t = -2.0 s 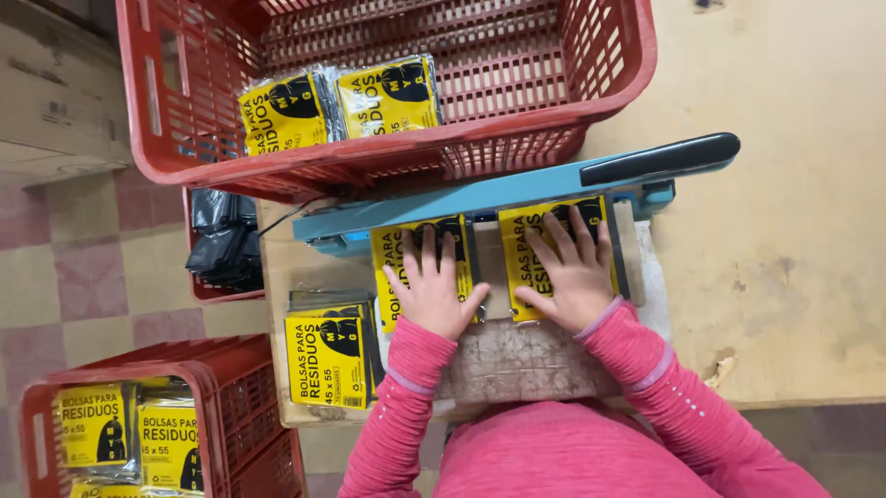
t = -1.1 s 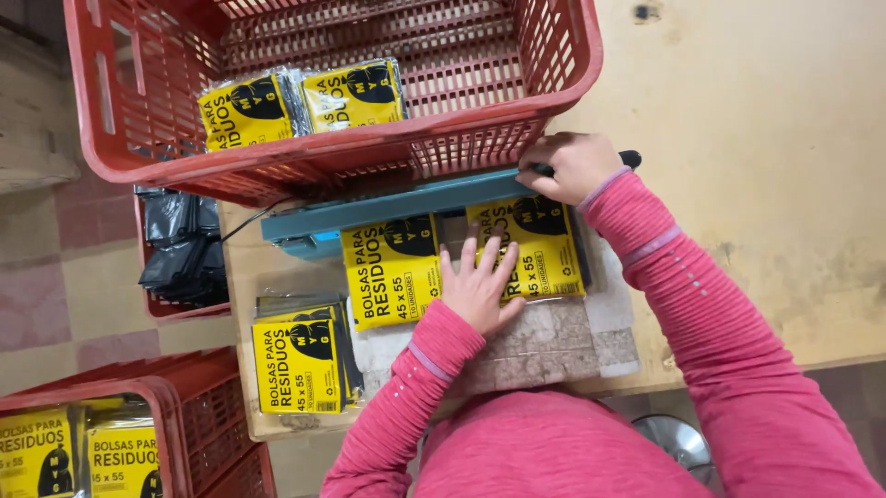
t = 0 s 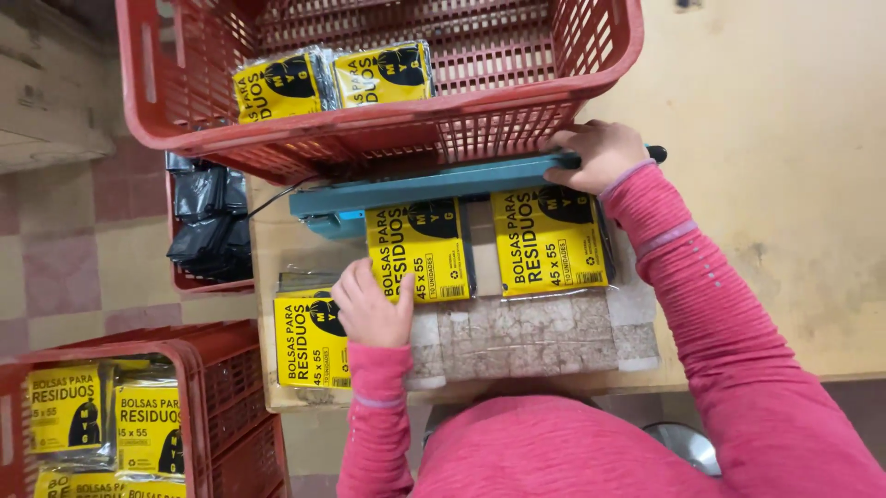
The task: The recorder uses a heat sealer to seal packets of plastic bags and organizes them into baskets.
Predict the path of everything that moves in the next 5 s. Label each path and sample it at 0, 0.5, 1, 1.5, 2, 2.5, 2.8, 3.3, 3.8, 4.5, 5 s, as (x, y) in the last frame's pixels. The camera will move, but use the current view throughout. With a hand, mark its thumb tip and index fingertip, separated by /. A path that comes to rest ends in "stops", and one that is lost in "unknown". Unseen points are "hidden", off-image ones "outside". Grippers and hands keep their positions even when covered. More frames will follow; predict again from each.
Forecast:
blue heat sealer arm with black handle: (478, 180) (474, 189) (505, 180) stops
yellow packet of trash bags: (419, 250) (422, 247) (437, 249) (439, 267) hidden hidden hidden hidden hidden hidden hidden
yellow packet of trash bags: (551, 241) (551, 241) (554, 239) (584, 292) (676, 276) (698, 265) (705, 284) stops
yellow packet of trash bags: (317, 340) (317, 340) (317, 340) (317, 340) (317, 340) (321, 320) (336, 318) (330, 373) (472, 308) (430, 262) (427, 262)
yellow packet of trash bags: hidden hidden hidden hidden hidden hidden hidden hidden (582, 279) (561, 247) (550, 246)
left hand: (411, 275)/(366, 260) (415, 252)/(369, 244) (412, 247)/(396, 237) (414, 278)/(401, 267) (429, 316)/(420, 291) (291, 318)/(260, 313) (309, 301)/(286, 294) (283, 408)/(266, 398) (416, 265)/(415, 267) (487, 289)/(456, 238) (478, 256)/(441, 211)
right hand: (548, 176)/(549, 148) (568, 141)/(564, 134) (570, 234)/(636, 196) (626, 280)/(628, 232) (715, 275)/(730, 238) (734, 263)/(758, 248) (454, 334)/(455, 313) (403, 325)/(386, 311) (637, 231)/(624, 228) (515, 311)/(522, 247) (506, 301)/(512, 240)

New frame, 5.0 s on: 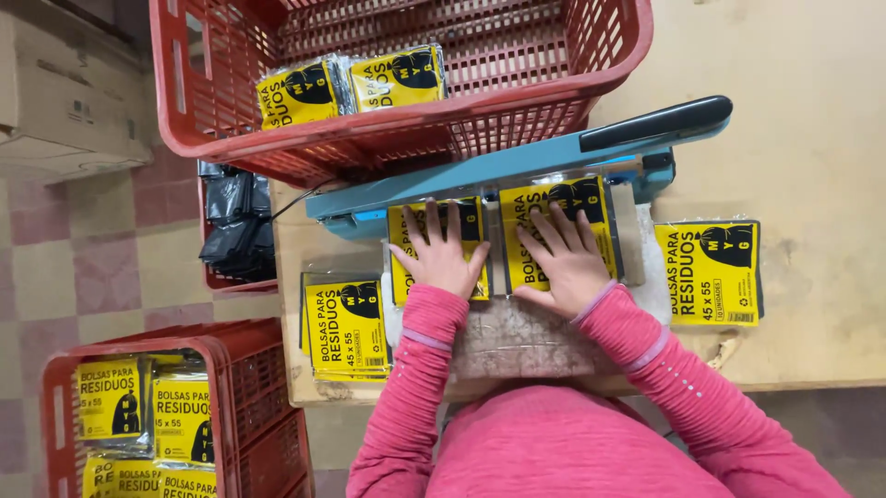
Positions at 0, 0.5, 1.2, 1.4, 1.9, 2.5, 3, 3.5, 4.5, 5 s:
blue heat sealer arm with black handle: (521, 163) (521, 163) (494, 170) (493, 174) (513, 177) (503, 173) (506, 157) stops
yellow packet of trash bags: (439, 252) (439, 247) (437, 249) (437, 249) (437, 249) (437, 249) (447, 240) (451, 275) (614, 242) hidden
yellow packet of trash bags: (559, 235) (560, 237) (564, 236) (564, 236) (564, 236) (564, 236) (564, 236) (554, 239) (636, 278) (707, 264)
left hand: (488, 247)/(452, 203) (485, 243)/(450, 202) (545, 293)/(536, 228) (550, 296)/(541, 230) (391, 312)/(382, 307) (377, 281)/(357, 273) (432, 236)/(389, 229) (429, 263)/(419, 252) (613, 276)/(605, 246) (351, 316)/(357, 324)
right hand: (515, 290)/(521, 229) (514, 289)/(522, 228) (557, 150)/(578, 137) (562, 160)/(568, 143) (567, 172)/(580, 150) (564, 163)/(574, 144) (621, 204)/(617, 218) (564, 246)/(604, 219) (662, 272)/(696, 229) (743, 257)/(774, 238)

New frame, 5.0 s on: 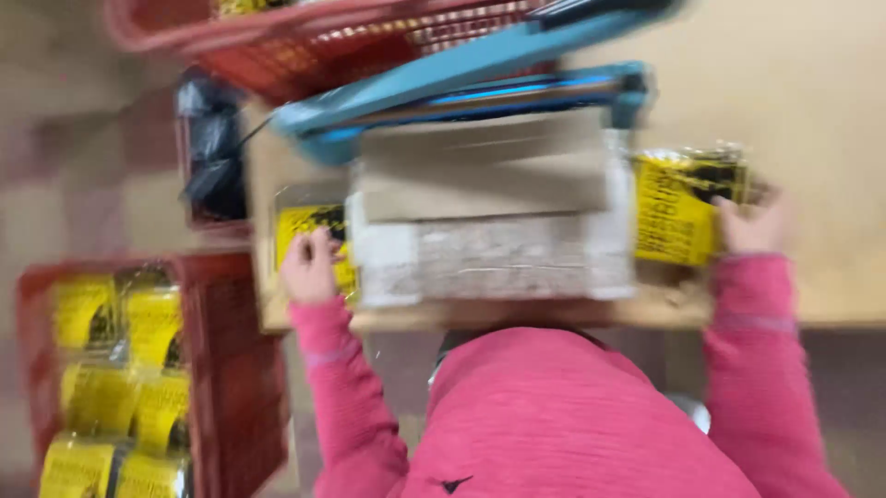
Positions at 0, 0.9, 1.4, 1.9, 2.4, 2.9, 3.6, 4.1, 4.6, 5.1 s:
blue heat sealer arm with black handle: (478, 65) (478, 65) (478, 65) (478, 65) (478, 65) (478, 65) (478, 65) (478, 65) (448, 72) (446, 99)
yellow packet of trash bags: (688, 206) (669, 208) stops
yellow packet of trash bags: (313, 246) (297, 239) (317, 228) (333, 240) (277, 228) (392, 223) (403, 181) (393, 174) stops
yellow packet of trash bags: hidden hidden hidden hidden hidden (507, 203) (527, 167) (517, 161) stops
left hand: (322, 235)/(329, 245) (269, 251)/(253, 241) (276, 207)/(265, 196) (308, 229)/(287, 224) (233, 249)/(212, 229) (330, 180)/(334, 173) (465, 204)/(442, 151) (456, 193)/(430, 139) (509, 221)/(503, 156) (504, 222)/(498, 161)
right hand: (725, 199)/(759, 180) (358, 241)/(349, 207) (349, 206)/(348, 172) (355, 205)/(356, 173) (335, 189)/(328, 176) (546, 151)/(545, 147) (489, 201)/(501, 140) (478, 195)/(488, 134) (497, 32)/(522, 22) (516, 79)/(532, 66)

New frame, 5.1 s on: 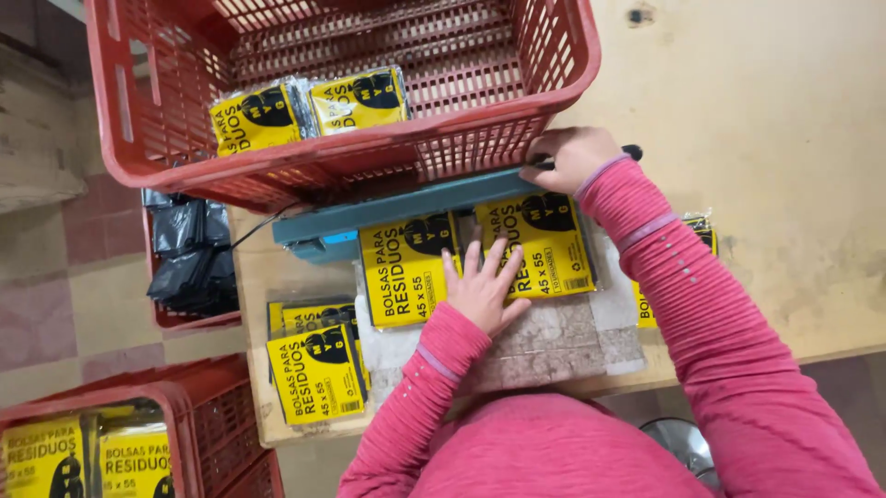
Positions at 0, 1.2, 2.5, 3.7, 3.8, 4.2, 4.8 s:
blue heat sealer arm with black handle: (457, 194) (457, 186) (466, 175) stops
yellow packet of trash bags: (411, 268) (411, 268) (438, 297) (685, 255) (677, 255) (688, 262) (688, 262)
yellow packet of trash bags: (536, 245) (536, 245) (512, 274) hidden hidden hidden hidden
yellow packet of trash bags: (317, 372) (317, 372) (317, 372) (307, 351) (314, 348) (343, 343) (296, 335)
left hand: (527, 305)/(515, 249) (389, 269)/(345, 256) (408, 301)/(403, 271) (286, 344)/(248, 346) (289, 343)/(247, 345) (300, 309)/(278, 306) (269, 323)/(265, 324)
right hand: (525, 176)/(536, 161) (516, 177)/(525, 156) (517, 291)/(542, 247) (711, 235)/(701, 229) (699, 227)/(690, 224) (421, 337)/(418, 307) (399, 358)/(392, 330)

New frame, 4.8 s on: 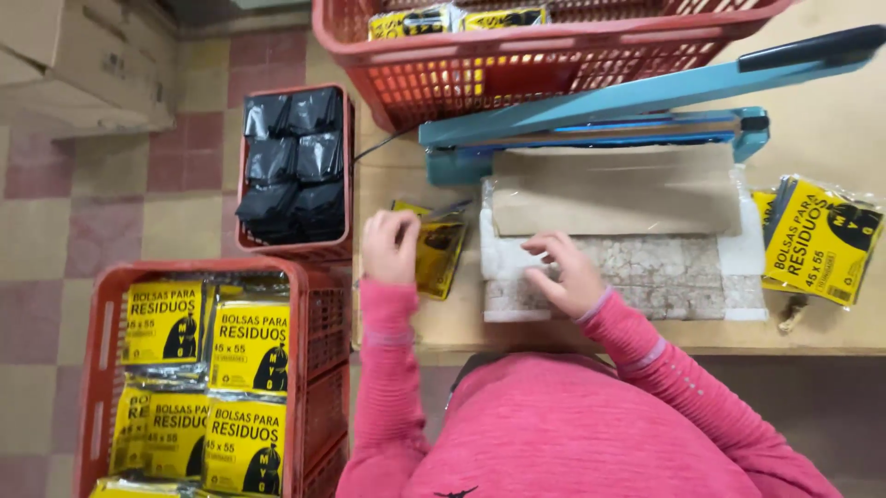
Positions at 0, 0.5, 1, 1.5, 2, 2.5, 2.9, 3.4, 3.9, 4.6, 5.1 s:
blue heat sealer arm with black handle: (658, 93) (658, 93) (658, 93) (658, 93) (658, 93) (658, 93) (603, 117) (573, 134) (570, 138) (613, 109) (616, 96)
yellow packet of trash bags: (432, 242) (561, 251) (548, 195) (523, 191) (522, 196) (523, 193) (521, 193) (521, 193) (521, 193) (528, 196) (532, 210)
yellow packet of trash bags: hidden hidden (631, 212) (635, 197) (641, 190) (641, 191) (641, 191) (641, 191) (641, 191) (641, 191) (633, 195)
left hand: (416, 224)/(412, 223) (512, 206)/(514, 207) (569, 214)/(539, 181) (569, 244)/(556, 195) (569, 207)/(553, 156) (576, 208)/(561, 154) (630, 256)/(636, 190) (628, 254)/(633, 193) (504, 215)/(471, 198) (508, 207)/(470, 187) (505, 226)/(492, 214)
right hand: (531, 273)/(527, 247) (620, 236)/(612, 223) (662, 199)/(684, 168) (628, 217)/(626, 175) (614, 207)/(613, 158) (650, 159)/(653, 139) (662, 100)/(679, 87) (647, 127)/(653, 111) (635, 131)/(641, 114) (742, 81)/(722, 77) (643, 200)/(678, 166)

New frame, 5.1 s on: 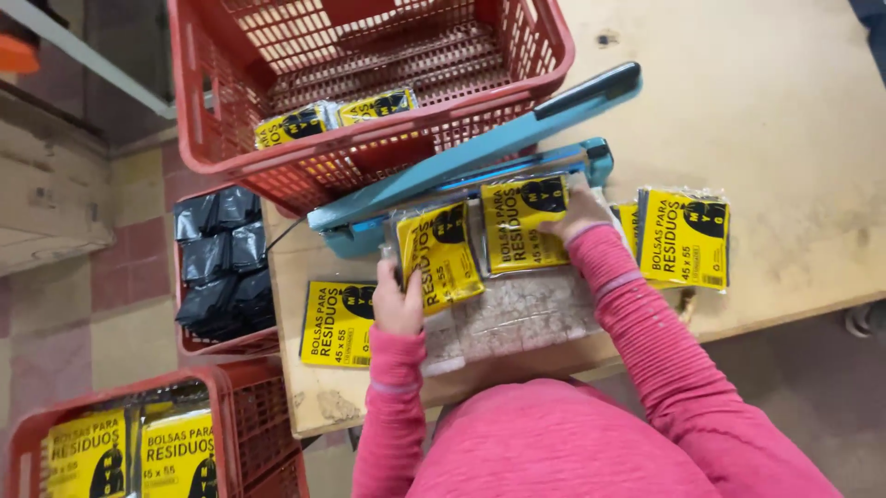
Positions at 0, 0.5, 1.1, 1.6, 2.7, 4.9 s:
yellow packet of trash bags: (438, 256) (475, 270) (677, 231) (645, 232) (708, 219) hidden
left hand: (417, 275)/(403, 266) (449, 292)/(433, 280) (595, 277)/(590, 246) (644, 209)/(588, 197) (678, 224)/(682, 172) (309, 369)/(298, 361)
right hand: (539, 226)/(563, 189) (503, 270)/(522, 236) (699, 229)/(689, 210) (672, 225)/(660, 229) (763, 214)/(745, 191) (309, 107)/(298, 62)

